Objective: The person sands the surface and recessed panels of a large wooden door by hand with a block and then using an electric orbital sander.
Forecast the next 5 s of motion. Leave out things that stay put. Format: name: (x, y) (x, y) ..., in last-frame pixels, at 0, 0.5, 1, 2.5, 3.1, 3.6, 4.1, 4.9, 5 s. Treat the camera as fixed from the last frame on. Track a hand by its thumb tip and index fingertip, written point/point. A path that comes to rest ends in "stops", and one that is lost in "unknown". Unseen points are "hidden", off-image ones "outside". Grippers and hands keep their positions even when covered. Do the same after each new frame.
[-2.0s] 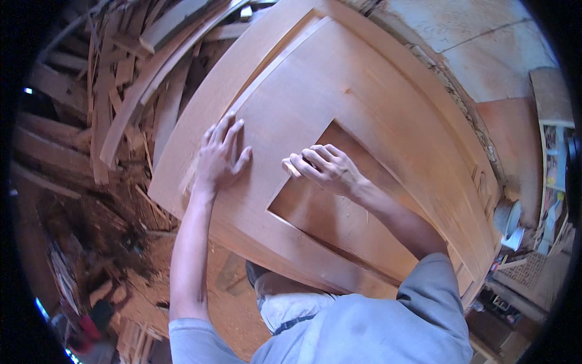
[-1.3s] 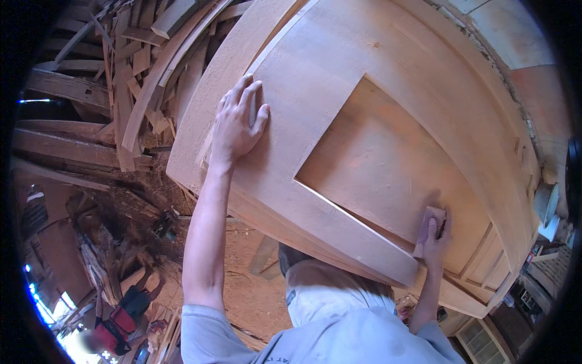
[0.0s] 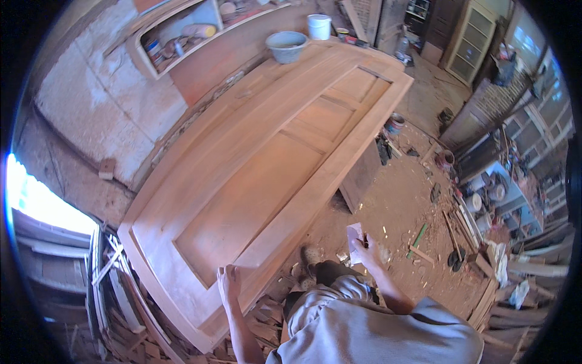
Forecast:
rectangular sanding block: (356, 241) (385, 239) (432, 215) (423, 97) (393, 66) stops
left hand: (239, 269)/(234, 268) (277, 259)/(260, 248) (393, 187)/(378, 171) (387, 142)/(378, 150) (399, 131)/(394, 129) (389, 121)/(384, 122) (390, 127)/(381, 128) stops
right hand: (352, 242)/(356, 239) (385, 238)/(385, 238) (429, 212)/(427, 212) (424, 95)/(422, 98) (396, 65)/(394, 62) (394, 65)/(393, 65) (391, 66)/(390, 65) (337, 33)/(336, 28) (336, 37)/(333, 32)

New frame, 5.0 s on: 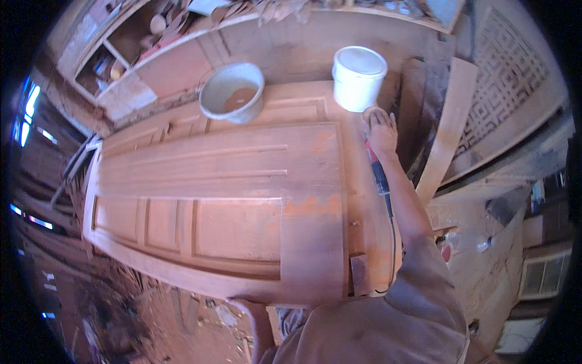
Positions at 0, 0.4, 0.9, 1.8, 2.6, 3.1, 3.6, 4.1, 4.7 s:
worn dusty sanding disc: (374, 115) (376, 117) (373, 120) (372, 120) (359, 126) (357, 125) (434, 77) (365, 127) (365, 127)
left hand: (224, 299)/(232, 285) (223, 300)/(233, 293) (220, 298)/(229, 287) (221, 300)/(230, 290) (219, 304)/(219, 301) (388, 196)/(388, 169) stops
right hand: (364, 124)/(372, 113) (370, 130)/(374, 126) (374, 108)/(379, 108) (372, 104)/(379, 105) (356, 118)/(367, 111) (358, 115)/(363, 113) (452, 73)/(448, 76) (410, 156)/(407, 164) (439, 259)/(443, 258)

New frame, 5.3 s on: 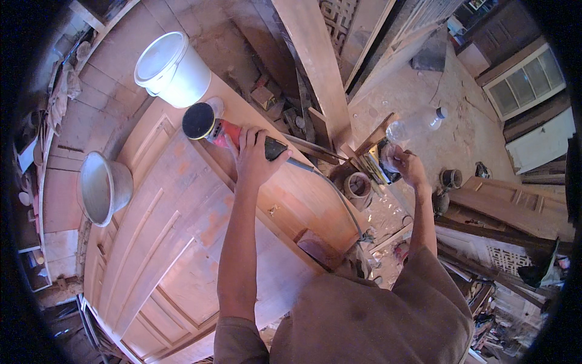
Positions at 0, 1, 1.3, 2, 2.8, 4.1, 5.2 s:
red and black electric sander: (232, 135) (234, 135) (230, 138) (230, 128) (310, 282) (320, 285) (326, 264)
new red sanding disc with white back: (390, 157) (391, 155) (405, 141) (252, 283) (232, 258) (243, 289) (249, 279)
left hand: (288, 153)/(265, 132) (293, 152)/(268, 130) (296, 145)/(272, 124) (248, 284)/(246, 261) (216, 261)/(228, 233) (231, 298)/(241, 248) (228, 272)/(242, 247)
right hand: (394, 161)/(394, 155) (402, 149)/(405, 142) (423, 138)/(418, 134) (230, 137)/(233, 113) (332, 268)/(284, 265) (326, 274)/(295, 281) (337, 227)/(310, 232)

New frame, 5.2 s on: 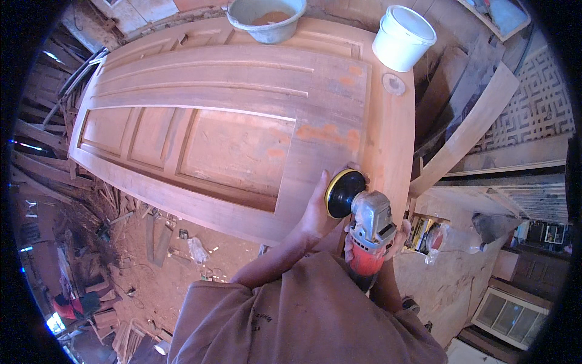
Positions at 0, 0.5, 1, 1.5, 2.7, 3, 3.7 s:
red and black electric sander: (368, 244) (364, 245) (336, 261) (325, 268) (344, 252) (363, 245) (366, 252)
new red sanding disc with white back: (343, 190) (328, 199) (283, 236) (266, 247) (295, 234) (324, 218) (333, 231)
left hand: (320, 168)/(356, 167) (321, 155)/(341, 175) (270, 191)/(291, 226) (252, 199)/(277, 239) (285, 199)/(304, 218) (321, 183)/(336, 210) (332, 194)/(340, 207)
right hand: (405, 229)/(384, 214) (403, 226)/(383, 215) (354, 251)/(332, 251) (332, 257)/(316, 248) (356, 224)/(342, 225) (385, 229)/(357, 223) (389, 234)/(362, 226)

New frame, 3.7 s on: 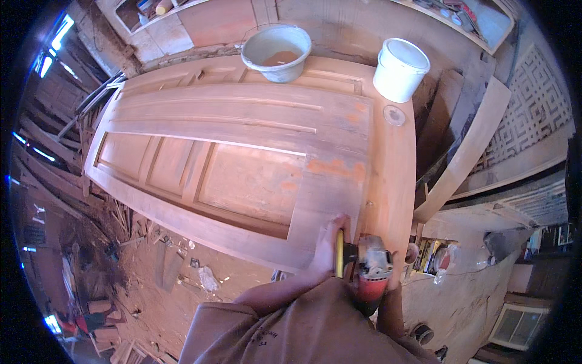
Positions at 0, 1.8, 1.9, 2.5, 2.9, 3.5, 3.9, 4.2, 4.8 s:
red and black electric sander: (372, 273) (407, 332) (409, 330) (413, 300) (416, 279) (423, 269) (410, 258) (402, 287) (394, 324)
worn dusty sanding disc: (394, 115) (394, 115) (394, 115) (390, 113) (453, 40) hidden hidden hidden hidden
new red sanding disc with white back: (339, 253) (438, 306) (439, 305) (428, 264) (425, 245) (424, 228) (392, 218) (387, 248) (391, 283)
left hand: (337, 220)/(346, 232) (407, 251)/(409, 251) (408, 250)/(409, 249) (387, 128)/(387, 120) (443, 46)/(437, 44) (377, 274)/(383, 257) (310, 269)/(300, 235) (304, 271)/(302, 241) (312, 292)/(311, 266)
right hand: (394, 257)/(369, 251) (424, 327)/(416, 316) (425, 327)/(417, 315) (431, 304)/(418, 284) (434, 286)/(420, 265) (451, 264)/(425, 248) (437, 261)/(406, 242) (423, 294)/(396, 273) (414, 332)/(390, 312)

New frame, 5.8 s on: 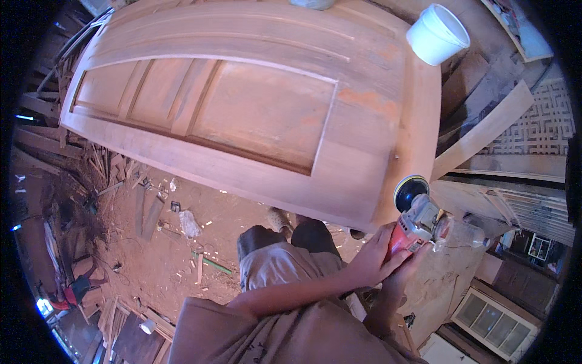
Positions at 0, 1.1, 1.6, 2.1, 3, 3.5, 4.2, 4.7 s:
red and black electric sander: (409, 234) (434, 224) (375, 246) (382, 252) (365, 257) (359, 253) (263, 220) (188, 191)
left hand: (407, 252)/(396, 219) (433, 243)/(429, 211) (403, 281)/(400, 263) (369, 335)/(387, 315) (408, 268)/(390, 252) (399, 265)/(381, 247) (292, 226)/(284, 209) (186, 175)/(190, 172)
right hand: (431, 246)/(413, 223) (447, 239)/(433, 223) (391, 249)/(391, 238) (377, 252)/(390, 250) (366, 263)/(377, 252) (360, 259)/(368, 248) (268, 224)/(277, 217) (194, 189)/(207, 180)

